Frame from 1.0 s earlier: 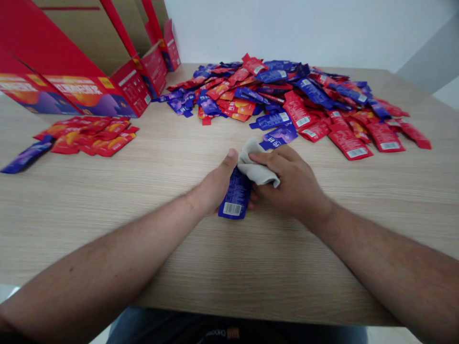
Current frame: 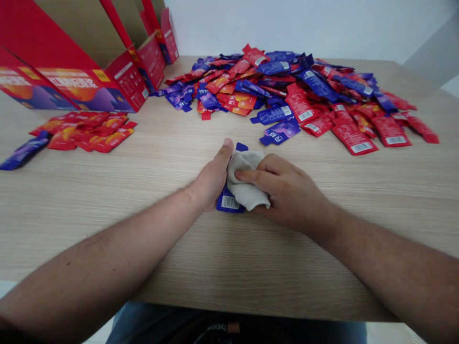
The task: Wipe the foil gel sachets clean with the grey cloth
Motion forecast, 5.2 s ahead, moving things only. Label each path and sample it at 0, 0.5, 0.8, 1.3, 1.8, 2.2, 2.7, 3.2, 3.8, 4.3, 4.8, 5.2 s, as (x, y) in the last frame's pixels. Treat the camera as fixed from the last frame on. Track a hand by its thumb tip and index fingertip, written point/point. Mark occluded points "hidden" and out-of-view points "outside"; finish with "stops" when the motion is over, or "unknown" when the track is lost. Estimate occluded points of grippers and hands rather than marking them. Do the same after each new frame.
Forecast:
grey cloth: (246, 181) (259, 168) (246, 185) (245, 187) (241, 201) (245, 189) (243, 196) (255, 167) (251, 178) (248, 189) (254, 167) (244, 194)
blue foil gel sachet: (234, 182) (242, 177) (235, 175) (235, 173) (237, 171) (235, 172) (238, 172) (238, 186) (228, 171) (228, 169) (238, 185) (234, 185)
left hand: (231, 136)/(261, 161) (235, 142)/(262, 153) (231, 145)/(250, 154) (225, 144)/(251, 152) (225, 143)/(251, 153) (226, 143)/(252, 153) (228, 141)/(255, 155) (236, 142)/(261, 160) (225, 144)/(243, 146) (222, 141)/(240, 142) (235, 151)/(254, 156) (232, 150)/(254, 156)
right hand: (246, 201)/(232, 183) (256, 176)/(247, 162) (247, 202)/(234, 182) (245, 204)/(231, 186) (246, 207)/(230, 191) (246, 204)/(232, 187) (246, 203)/(232, 186) (256, 185)/(243, 164) (249, 199)/(236, 181) (249, 200)/(237, 183) (254, 188)/(242, 168) (250, 207)/(233, 193)

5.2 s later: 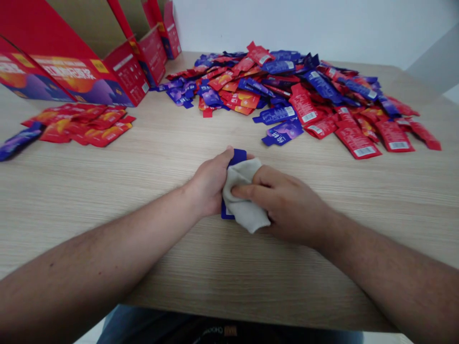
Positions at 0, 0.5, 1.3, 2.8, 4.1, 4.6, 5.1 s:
grey cloth: (245, 195) (248, 187) (257, 175) (257, 169) (251, 171) stops
blue foil gel sachet: (234, 185) (235, 185) (237, 199) (43, 130) (18, 129) (20, 130) outside
left hand: (233, 149)/(255, 156) (235, 149)/(256, 156) (241, 143)/(262, 162) (94, 135)/(90, 138) (62, 144)/(35, 139) (71, 139)/(41, 132) (160, 133)/(157, 126)
right hand: (250, 208)/(233, 194) (251, 202)/(236, 186) (257, 186)/(247, 163) (262, 181)/(249, 164) (255, 184)/(244, 168) stops

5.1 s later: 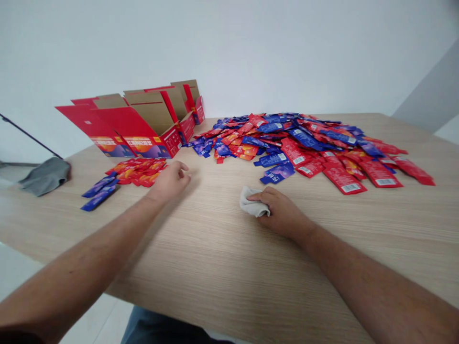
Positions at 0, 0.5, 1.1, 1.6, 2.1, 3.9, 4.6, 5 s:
grey cloth: (252, 203) (248, 213) (246, 215) (246, 234) (259, 223) hidden (255, 195) (254, 200)
blue foil gel sachet: (278, 174) (278, 174) (272, 181) (239, 191) (238, 196) (242, 200) (243, 209) (241, 210)
left hand: (187, 176)/(186, 171) (270, 176)/(259, 172) (259, 177)/(259, 179) (232, 177)/(228, 179) (243, 184)/(237, 182) (234, 179)/(260, 193) (240, 181)/(267, 199) (237, 179)/(264, 200)
right hand: (257, 215)/(247, 201) (256, 228)/(241, 213) (253, 231)/(240, 216) (255, 247)/(244, 239) (259, 225)/(254, 224) unknown

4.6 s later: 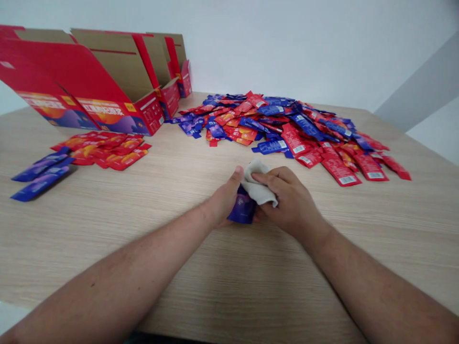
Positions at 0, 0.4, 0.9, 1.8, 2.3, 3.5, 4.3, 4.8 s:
left hand: (239, 168)/(269, 189) (237, 165)/(266, 190) (234, 165)/(266, 197) (235, 168)/(267, 192) (237, 166)/(265, 187) (238, 169)/(266, 183) (236, 167)/(260, 180) (236, 168)/(263, 184)

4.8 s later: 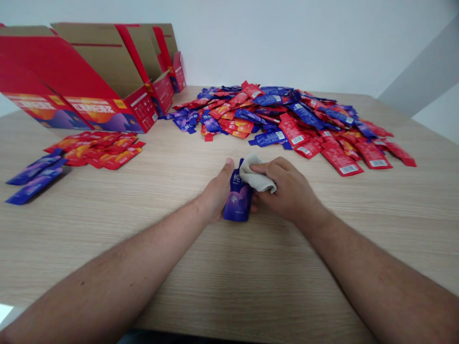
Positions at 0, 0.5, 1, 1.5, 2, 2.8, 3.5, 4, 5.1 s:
grey cloth: (256, 175) (249, 185) (257, 175) (249, 185) (252, 180) (251, 182) (241, 193) (257, 181) (257, 183)
blue foil gel sachet: (239, 193) (237, 200) (239, 194) (238, 195) (237, 195) (237, 191) (231, 182) (244, 179) (243, 191)
right hand: (256, 190)/(245, 173) (254, 194)/(243, 177) (256, 191)/(245, 174) (250, 202)/(238, 185) (252, 195)/(243, 180) (250, 192)/(243, 178) (244, 209)/(232, 192) (256, 192)/(247, 176) (253, 189)/(246, 180)

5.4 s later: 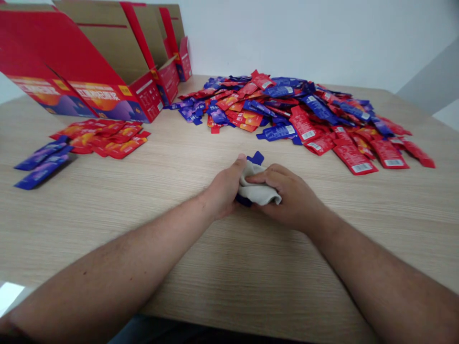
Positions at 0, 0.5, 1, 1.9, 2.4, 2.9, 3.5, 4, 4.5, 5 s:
grey cloth: (257, 184) (252, 193) (258, 178) (252, 189) (261, 177) (252, 192) (249, 192) (249, 191) (260, 174) (248, 190)
blue foil gel sachet: (248, 178) (248, 175) (246, 178) (251, 172) (247, 170) (237, 169) (234, 166) (238, 169) (244, 171) (247, 169)
left hand: (241, 155)/(256, 168) (238, 153)/(261, 169) (237, 151)/(264, 169) (239, 151)/(265, 169) (245, 157)/(256, 165) (236, 155)/(250, 156) (230, 152)/(246, 153) (236, 156)/(251, 157) (238, 155)/(259, 157) (235, 146)/(267, 157)
right hand: (255, 200)/(244, 185) (253, 203)/(243, 186) (255, 199)/(246, 179) (253, 199)/(244, 180) (259, 194)/(250, 177) (256, 202)/(244, 185) (253, 201)/(242, 184) (252, 201)/(242, 184) (255, 195)/(245, 176) (252, 203)/(239, 185)

